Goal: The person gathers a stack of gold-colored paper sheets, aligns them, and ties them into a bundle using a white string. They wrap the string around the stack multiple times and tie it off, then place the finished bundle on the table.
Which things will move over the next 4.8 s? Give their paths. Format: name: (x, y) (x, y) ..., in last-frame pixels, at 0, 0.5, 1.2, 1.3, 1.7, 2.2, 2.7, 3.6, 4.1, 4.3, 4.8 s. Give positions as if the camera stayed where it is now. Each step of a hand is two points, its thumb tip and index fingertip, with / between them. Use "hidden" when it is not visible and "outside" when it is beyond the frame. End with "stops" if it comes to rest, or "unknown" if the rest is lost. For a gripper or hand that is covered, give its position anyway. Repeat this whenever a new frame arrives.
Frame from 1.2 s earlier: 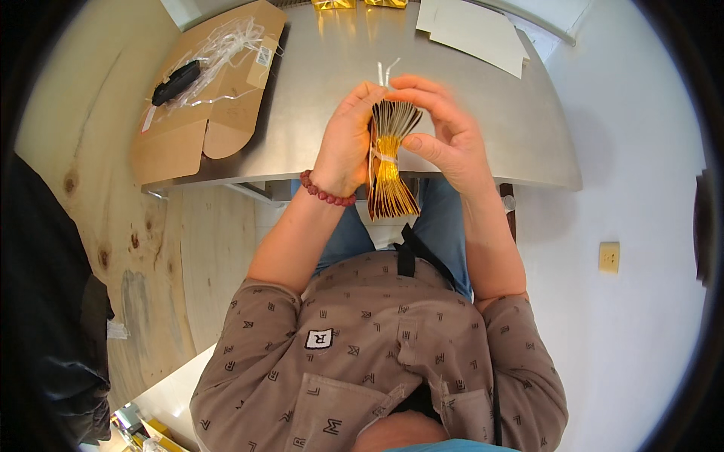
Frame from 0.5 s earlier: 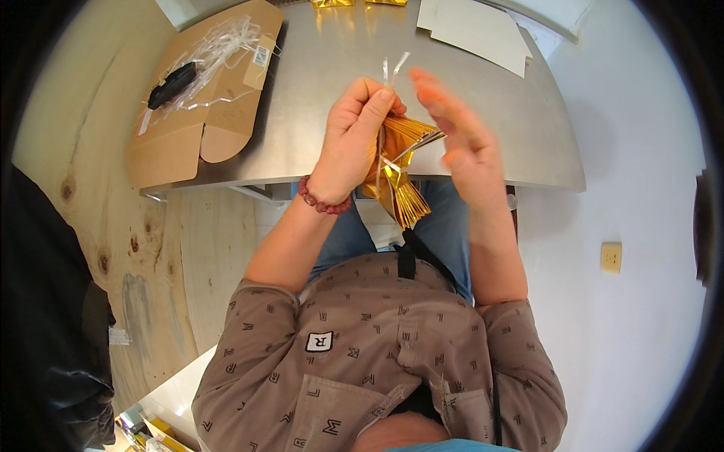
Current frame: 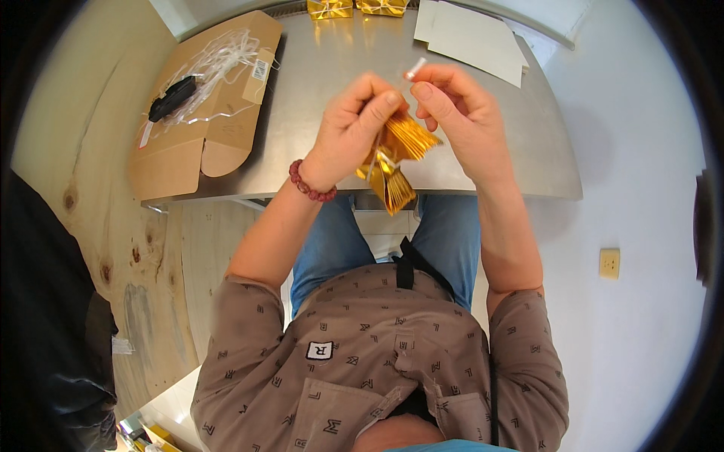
stack of gold paper sheets: (393, 155) (387, 122) (386, 133) (388, 137) (390, 138) (390, 137) (385, 141) stops
white string: (407, 79) (386, 68) (385, 86) (390, 92) (395, 98) (397, 98) (370, 99) (385, 96) (386, 99) (386, 92) (381, 140)
left hand: (395, 99)/(397, 109) (376, 78)/(378, 81) (378, 98)/(387, 101) (382, 101)/(389, 105) (383, 104)/(389, 102) (384, 99)/(389, 96) (383, 102)/(388, 95) (381, 90)/(389, 92) (380, 93)/(385, 91) (382, 94)/(389, 89) (376, 105)/(387, 95)
right hand: (411, 98)/(403, 84) (389, 109)/(401, 89) (385, 123)/(399, 105) (391, 119)/(400, 97) (399, 87)/(394, 87) (414, 85)/(409, 83) (379, 98)/(382, 93) (399, 95)/(398, 90) (393, 103)/(398, 104) (389, 99)/(394, 90) (388, 99)/(384, 95)

